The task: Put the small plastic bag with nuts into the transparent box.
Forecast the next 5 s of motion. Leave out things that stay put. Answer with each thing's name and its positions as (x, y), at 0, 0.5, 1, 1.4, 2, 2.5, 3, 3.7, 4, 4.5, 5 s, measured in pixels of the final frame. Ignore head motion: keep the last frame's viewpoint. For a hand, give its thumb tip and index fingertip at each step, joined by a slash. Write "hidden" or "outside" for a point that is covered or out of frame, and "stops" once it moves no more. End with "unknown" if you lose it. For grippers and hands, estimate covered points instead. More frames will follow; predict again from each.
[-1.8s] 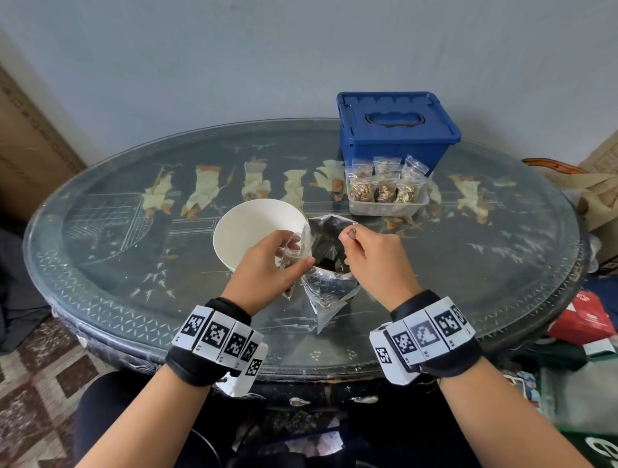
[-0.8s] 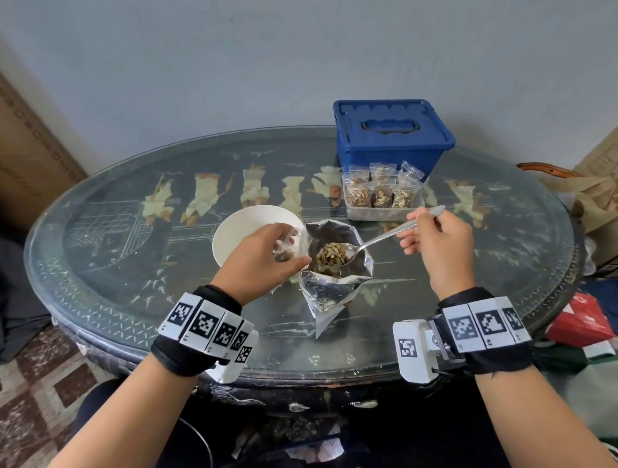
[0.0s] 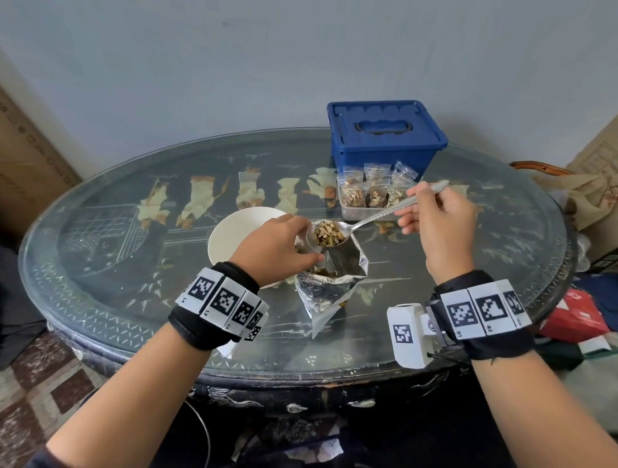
metal spoon: (381, 213) (356, 209) (316, 196) (322, 196) (336, 246) (343, 254) (356, 246) (391, 219) (384, 210) (333, 193) (323, 185)
small clear zip bag: (307, 241) (309, 244) (288, 253) (285, 256) (285, 261) (286, 262) (284, 259) (295, 246) (307, 240) (294, 247) (283, 248)
left hand: (324, 251)/(312, 225) (326, 254)/(312, 223) (305, 252)/(292, 233) (301, 251)/(288, 235) (305, 259)/(292, 245) (306, 262)/(293, 248) (304, 260)/(290, 244) (311, 251)/(295, 230) (322, 249)/(308, 225) (312, 248)/(296, 227) (300, 246)/(287, 232)
right hand: (423, 187)/(409, 194) (384, 173)/(374, 191) (328, 155)/(326, 174) (349, 158)/(338, 166) (343, 228)/(339, 233) (343, 237)/(349, 256) (382, 220)/(372, 229) (440, 193)/(426, 201) (431, 178)/(416, 188) (354, 155)/(346, 167) (349, 151)/(337, 162)

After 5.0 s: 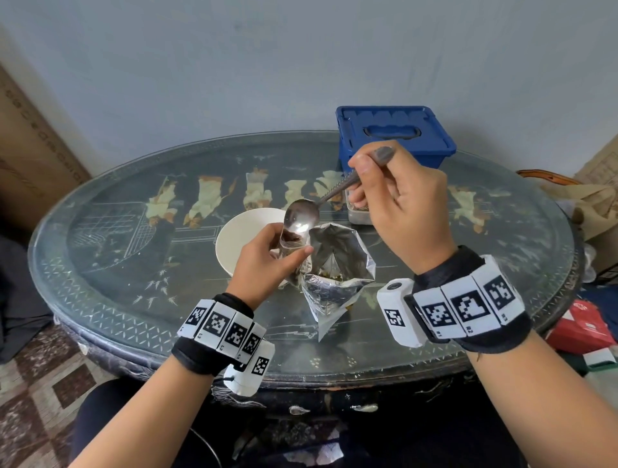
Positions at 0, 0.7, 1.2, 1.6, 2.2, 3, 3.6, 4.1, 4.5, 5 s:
metal spoon: (338, 188) (378, 210) (358, 246) (355, 255) stops
small clear zip bag: (292, 249) (289, 252) (289, 255) (285, 229) (315, 189) (328, 172) (321, 184) (355, 152) (370, 166) (378, 195)
left hand: (309, 248)/(295, 234) (305, 255)/(294, 241) (305, 257)/(293, 243) (301, 220)/(292, 208) (298, 156)/(311, 162) (300, 198)/(313, 197) (327, 192)/(329, 196) (341, 125)/(345, 129) (361, 141)/(358, 146) (368, 178)/(366, 183)
right hand: (363, 155)/(350, 165) (408, 184)/(395, 197) (356, 234)/(359, 241) (357, 221)/(365, 198) (319, 211)/(316, 203) (356, 136)/(343, 127) (338, 158)/(323, 149) (373, 123)/(365, 116) (386, 142)/(379, 146) (387, 184)/(385, 183)

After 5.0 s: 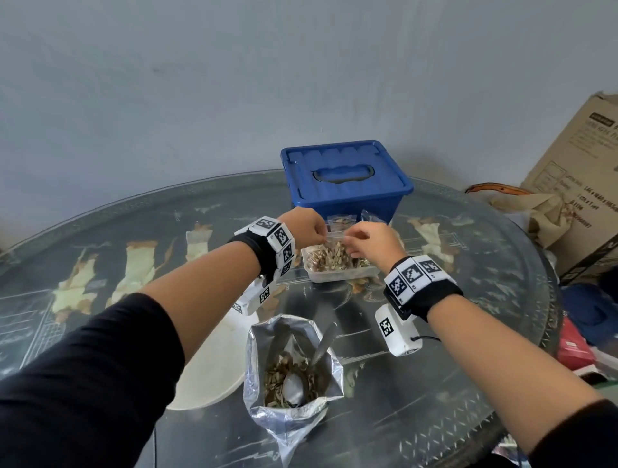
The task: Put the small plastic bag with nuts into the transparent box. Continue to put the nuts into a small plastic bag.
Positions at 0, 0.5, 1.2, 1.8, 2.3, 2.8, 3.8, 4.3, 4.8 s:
small clear zip bag: hidden hidden hidden hidden hidden (219, 276) (242, 340) (238, 357) (237, 387)
left hand: (324, 235)/(322, 238) (330, 244)/(329, 249) (253, 254)/(244, 261) (224, 360)/(215, 323) (217, 331)/(210, 331) (211, 275)/(217, 288) (278, 373)/(224, 291) (259, 376)/(231, 317) (263, 393)/(251, 334)
right hand: (345, 238)/(343, 236) (344, 249)/(345, 246) (337, 281)/(334, 271) (331, 355)/(331, 313) (330, 356)/(332, 312) (357, 280)/(349, 268) (268, 343)/(263, 330) (262, 356)/(251, 350) (233, 393)/(234, 363)

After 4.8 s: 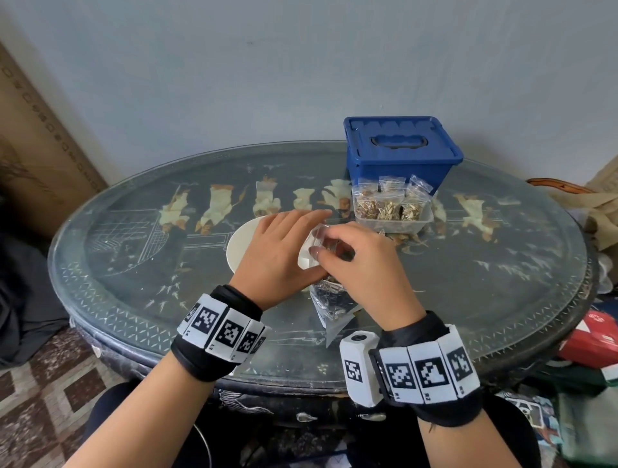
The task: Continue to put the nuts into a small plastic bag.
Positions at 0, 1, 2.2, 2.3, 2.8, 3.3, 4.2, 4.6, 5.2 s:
metal spoon: hidden (364, 255) (354, 264) (356, 261) (371, 250) (397, 229) (375, 217) (339, 206) (364, 244)
small clear zip bag: (315, 247) (306, 269) (307, 271) (306, 271) (303, 263) (313, 248) (329, 245) (313, 246) (302, 265)
left hand: (330, 256)/(328, 214) (329, 285)/(309, 254) (328, 281)/(312, 260) (328, 281)/(312, 259) (330, 284)/(305, 250) (331, 264)/(314, 233) (349, 262)/(330, 235) (333, 257)/(313, 236) (324, 269)/(305, 256)
right hand: (313, 247)/(314, 232) (365, 238)/(360, 232) (360, 232)/(357, 251) (364, 227)/(360, 248) (397, 209)/(387, 228) (444, 189)/(428, 208) (413, 170)/(397, 193) (350, 160)/(343, 181) (376, 210)/(370, 226)

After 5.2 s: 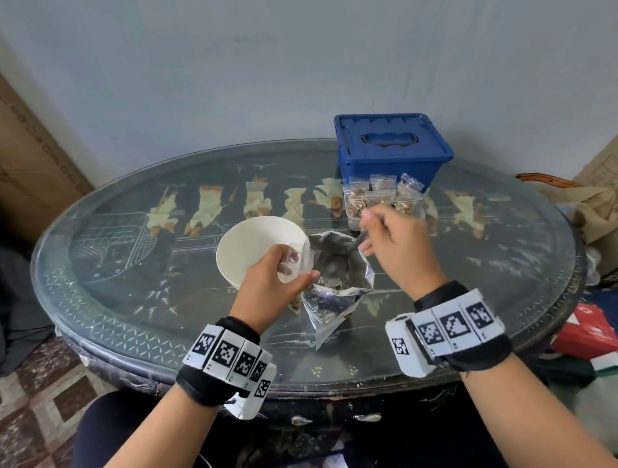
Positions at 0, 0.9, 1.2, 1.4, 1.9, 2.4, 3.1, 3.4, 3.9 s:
metal spoon: (355, 245) (339, 269) (352, 259) (359, 255) (386, 235) (387, 223) (334, 219) (351, 207) (341, 264)
small clear zip bag: (294, 267) (297, 269) (298, 269) (297, 268) (297, 257) (315, 252) (308, 250) (299, 260) (298, 269)
left hand: (316, 272)/(296, 258) (316, 275)/(300, 259) (316, 277)/(300, 260) (316, 276)/(298, 259) (315, 270)/(295, 249) (334, 267)/(316, 237) (329, 262)/(307, 247) (319, 265)/(298, 250) (321, 274)/(301, 256)
right hand: (367, 210)/(361, 227) (340, 235)/(340, 256) (360, 215)/(356, 241) (380, 207)/(370, 232) (428, 190)/(413, 211) (433, 177)/(416, 199) (348, 174)/(337, 192) (384, 158)/(370, 177) (349, 231)/(347, 242)

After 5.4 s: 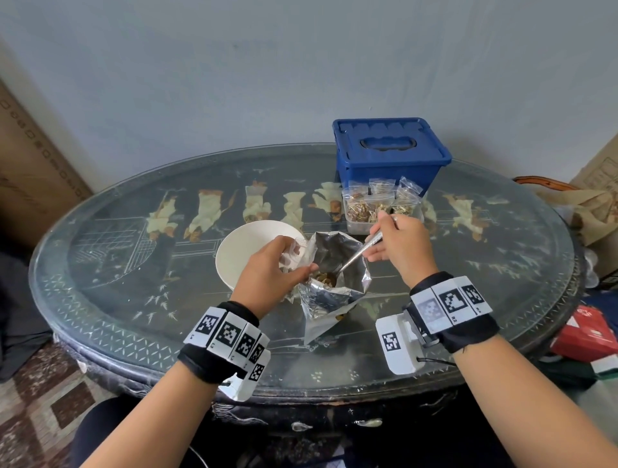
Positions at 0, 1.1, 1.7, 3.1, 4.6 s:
metal spoon: (357, 254) (377, 218) (354, 219) (335, 268) (359, 248)
small clear zip bag: (294, 258) (315, 250) (316, 250) (302, 275) (290, 254)
left hand: (316, 265)/(296, 250) (331, 263)/(314, 233) (334, 262)/(315, 237) (319, 280)/(304, 268) (312, 261)/(298, 250)
right hand: (382, 210)/(371, 233) (421, 172)/(402, 196) (383, 171)/(368, 197) (343, 251)/(340, 265) (396, 202)/(384, 223)

